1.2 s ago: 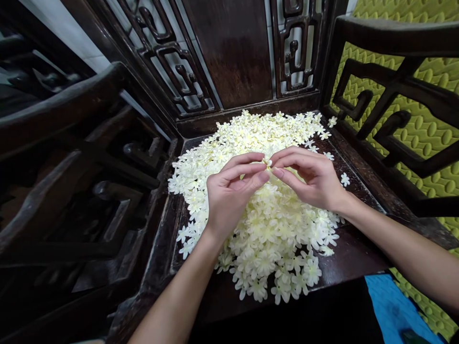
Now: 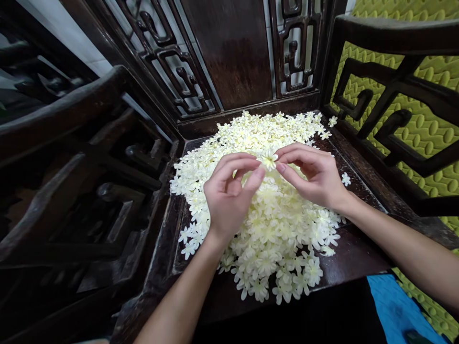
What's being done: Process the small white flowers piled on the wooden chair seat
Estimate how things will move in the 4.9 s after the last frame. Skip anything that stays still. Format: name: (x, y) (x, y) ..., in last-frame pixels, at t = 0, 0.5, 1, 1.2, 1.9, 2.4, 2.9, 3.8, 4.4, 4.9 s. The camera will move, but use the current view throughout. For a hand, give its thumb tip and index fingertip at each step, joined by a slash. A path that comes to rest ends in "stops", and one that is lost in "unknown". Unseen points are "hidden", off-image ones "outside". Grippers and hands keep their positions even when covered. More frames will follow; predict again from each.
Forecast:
small white flower stack: (268, 160) (269, 164) (268, 165) (268, 165) (269, 167) (268, 166) (265, 170) (266, 171) (269, 168) (272, 169)
left hand: (263, 174)/(262, 165) (269, 179)/(270, 167) (264, 172)/(267, 168) (270, 177)/(269, 168) (273, 182)/(269, 171) (268, 178)/(267, 170) (257, 168)/(260, 168) (261, 169)/(261, 168) (251, 164)/(256, 165) (258, 167)/(258, 167)
right hand: (279, 171)/(275, 170) (276, 175)/(272, 172) (276, 175)/(272, 172) (276, 175)/(272, 172) (276, 177)/(272, 174) (277, 176)/(271, 172) (275, 174)/(273, 174) (275, 183)/(269, 176) (282, 173)/(280, 173) (279, 179)/(281, 178)

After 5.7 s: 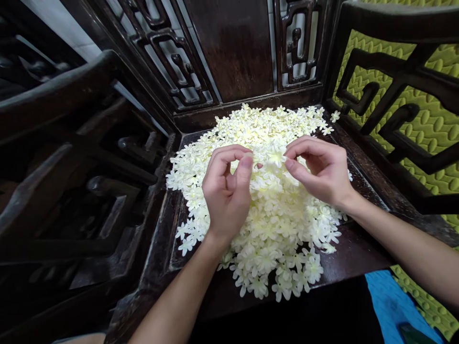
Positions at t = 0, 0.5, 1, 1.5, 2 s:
small white flower stack: (278, 157) (274, 161) (272, 165) (277, 163) (271, 160)
left hand: (252, 161)/(255, 161) (272, 176)/(273, 171) (267, 176)/(268, 173) (259, 164)/(259, 161) (266, 172)/(273, 165)
right hand: (286, 166)/(288, 168) (280, 170)/(279, 171) (279, 175)/(277, 173) (282, 173)/(286, 171) (276, 178)/(272, 171)

